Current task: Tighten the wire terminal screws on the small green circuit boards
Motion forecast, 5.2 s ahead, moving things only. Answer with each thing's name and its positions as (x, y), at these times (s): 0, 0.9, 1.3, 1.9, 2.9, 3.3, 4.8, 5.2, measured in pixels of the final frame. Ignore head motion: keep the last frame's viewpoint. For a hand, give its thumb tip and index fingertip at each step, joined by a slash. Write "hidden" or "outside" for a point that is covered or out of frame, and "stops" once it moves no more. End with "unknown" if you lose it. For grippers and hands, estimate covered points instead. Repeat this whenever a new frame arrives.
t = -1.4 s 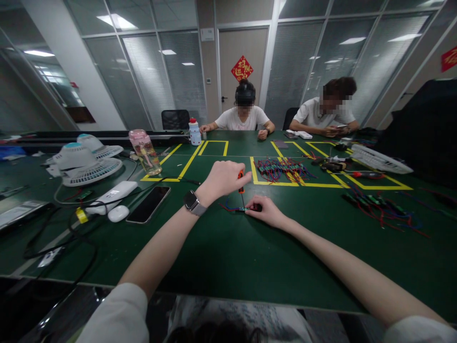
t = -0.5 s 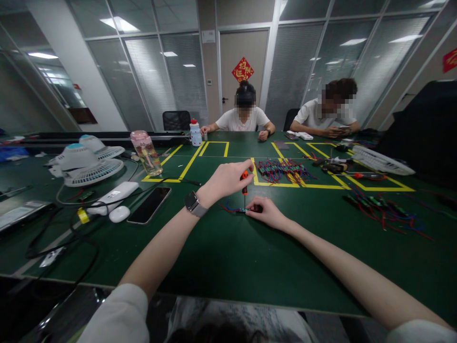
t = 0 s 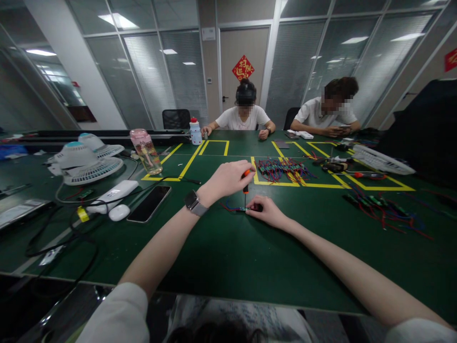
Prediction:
left hand: (254, 174)/(253, 173) (252, 171)/(248, 174) (249, 174)/(247, 173) (255, 174)/(249, 173) (247, 172)/(245, 172) (247, 173)/(241, 176) (249, 173)/(246, 177) (252, 173)/(244, 173)

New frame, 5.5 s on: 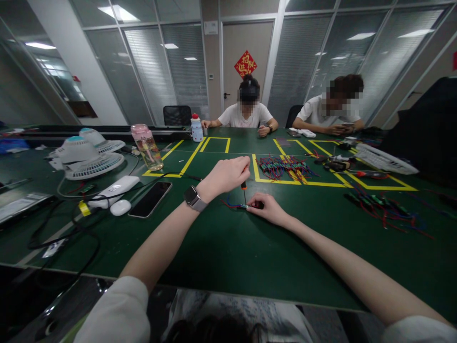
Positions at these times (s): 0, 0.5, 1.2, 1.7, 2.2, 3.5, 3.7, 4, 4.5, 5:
left hand: (249, 169)/(246, 169) (251, 169)/(246, 172) (257, 173)/(245, 171) (256, 173)/(246, 171) (255, 173)/(246, 171) (251, 170)/(249, 170) (257, 174)/(247, 170) (250, 169)/(247, 170) (249, 169)/(245, 173) (254, 172)/(244, 173)

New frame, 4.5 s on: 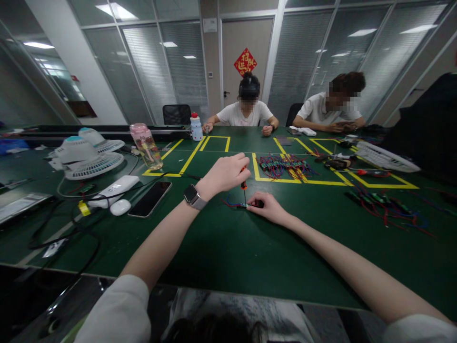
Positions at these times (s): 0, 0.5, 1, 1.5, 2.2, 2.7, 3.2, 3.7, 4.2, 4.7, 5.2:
left hand: (249, 168)/(245, 172) (254, 171)/(244, 172) (252, 171)/(244, 171) (254, 173)/(245, 172) (251, 169)/(246, 171) (250, 168)/(246, 170) (249, 169)/(244, 170) (252, 171)/(243, 169) (254, 172)/(244, 172) (258, 172)/(244, 172) (255, 169)/(247, 170)

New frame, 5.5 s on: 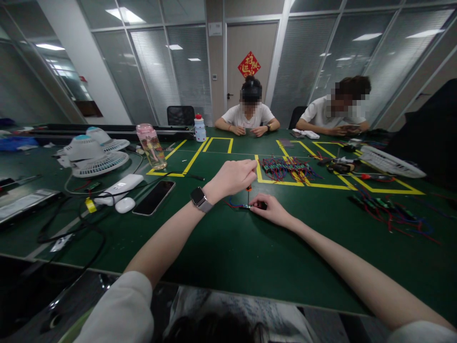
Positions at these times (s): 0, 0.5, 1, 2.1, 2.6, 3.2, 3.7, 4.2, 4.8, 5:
left hand: (254, 170)/(251, 174) (256, 168)/(257, 172) (252, 168)/(261, 160) (259, 174)/(266, 172) (255, 166)/(257, 167) (257, 166)/(263, 166) (257, 168)/(261, 168) (256, 167)/(261, 165) (257, 170)/(257, 166) (258, 168)/(262, 166)

